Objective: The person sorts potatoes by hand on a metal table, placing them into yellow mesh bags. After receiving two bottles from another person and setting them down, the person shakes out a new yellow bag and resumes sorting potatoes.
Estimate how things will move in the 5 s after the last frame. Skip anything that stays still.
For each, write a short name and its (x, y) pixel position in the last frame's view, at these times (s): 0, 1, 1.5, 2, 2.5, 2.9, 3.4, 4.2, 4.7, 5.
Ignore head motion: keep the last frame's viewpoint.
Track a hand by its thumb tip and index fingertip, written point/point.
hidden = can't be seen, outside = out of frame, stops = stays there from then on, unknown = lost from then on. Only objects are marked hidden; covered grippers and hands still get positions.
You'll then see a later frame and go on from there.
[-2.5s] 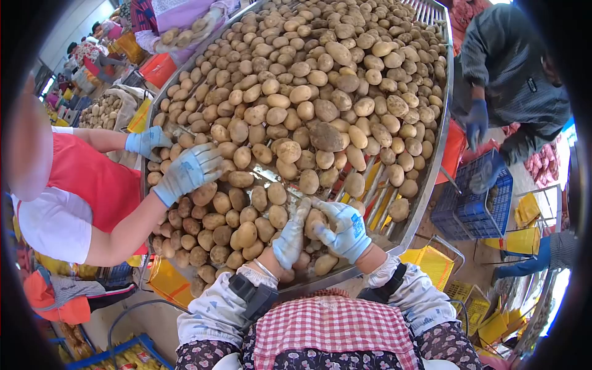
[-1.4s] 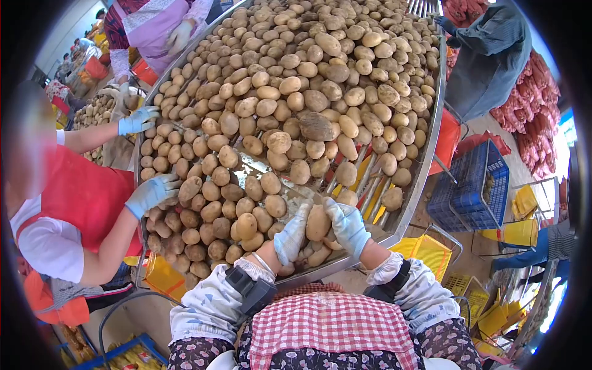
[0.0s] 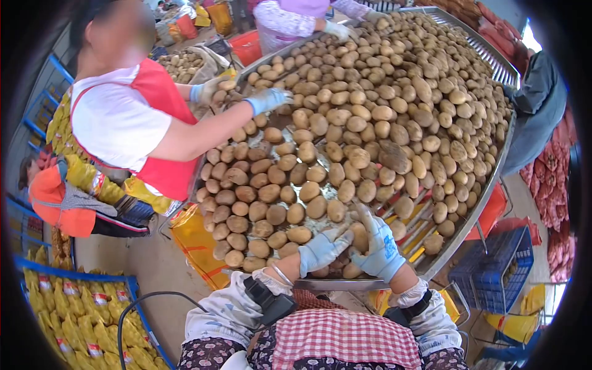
large round tan potato: hidden hidden hidden hidden (310, 222) (310, 222) (311, 218) (322, 225) (330, 239) (336, 243)
left hand: (352, 236)/(354, 230) (243, 230)/(252, 226) (243, 185)/(229, 169) (269, 224)/(267, 202) (246, 199)/(271, 203) (282, 224)/(283, 200) (257, 245)/(249, 215) (317, 229)/(317, 206) (320, 240)/(321, 241) (314, 239)/(325, 236)
right hand: (354, 249)/(361, 205) (274, 231)/(303, 192) (287, 214)/(301, 196) (253, 210)/(262, 189) (391, 253)/(387, 258) (399, 293)/(413, 271) (307, 224)/(310, 204) (310, 239)/(334, 195) (321, 253)/(327, 212) (320, 253)/(352, 214)

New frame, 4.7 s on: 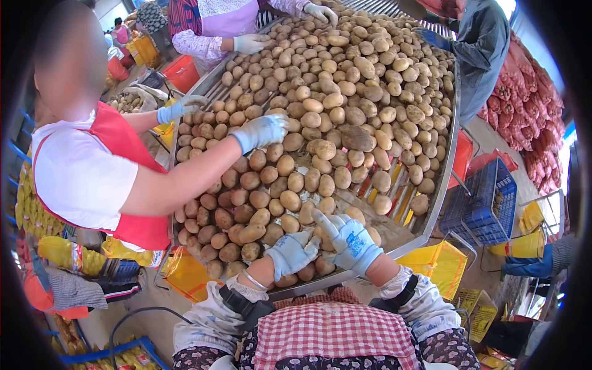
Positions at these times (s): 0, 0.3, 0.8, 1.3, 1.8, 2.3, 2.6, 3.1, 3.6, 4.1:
large round tan potato: (327, 235) (336, 237) (410, 206) (444, 196) (441, 189) (436, 200) (420, 193) (454, 223) (443, 204) (429, 183)
left hand: (318, 240)/(318, 239) (312, 241)/(320, 234) (300, 213)/(296, 187) (305, 228)/(299, 204) (292, 191)/(279, 172) (320, 239)/(303, 213) (321, 237)/(303, 213) (295, 240)/(278, 216) (261, 219)/(243, 193) (256, 234)/(241, 208)
right hand: (324, 251)/(316, 211) (324, 251)/(342, 205) (423, 207)/(412, 189) (440, 205)/(457, 178) (460, 190)/(441, 173) (446, 185)/(427, 187) (433, 179)/(414, 178) (464, 211)/(455, 208) (473, 237)/(481, 234) (453, 174)/(442, 170)

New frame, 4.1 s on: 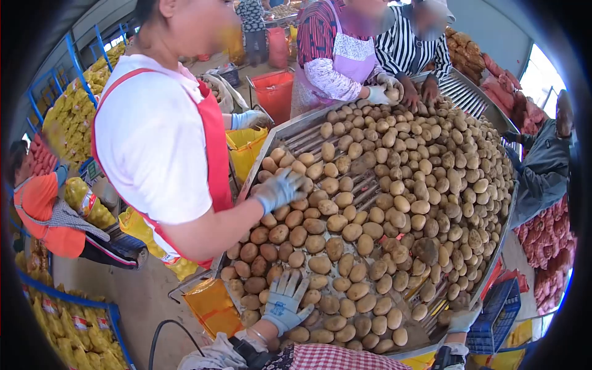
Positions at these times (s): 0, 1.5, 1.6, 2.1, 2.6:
left hand: (312, 307)/(307, 279) (308, 303)/(304, 281) (308, 304)/(304, 281) (333, 324)/(332, 297) (300, 307)/(287, 280)
right hand: (482, 301)/(474, 294) (408, 278)/(419, 258) (397, 298)/(411, 276) (369, 335)/(380, 308) (359, 349)/(351, 325)

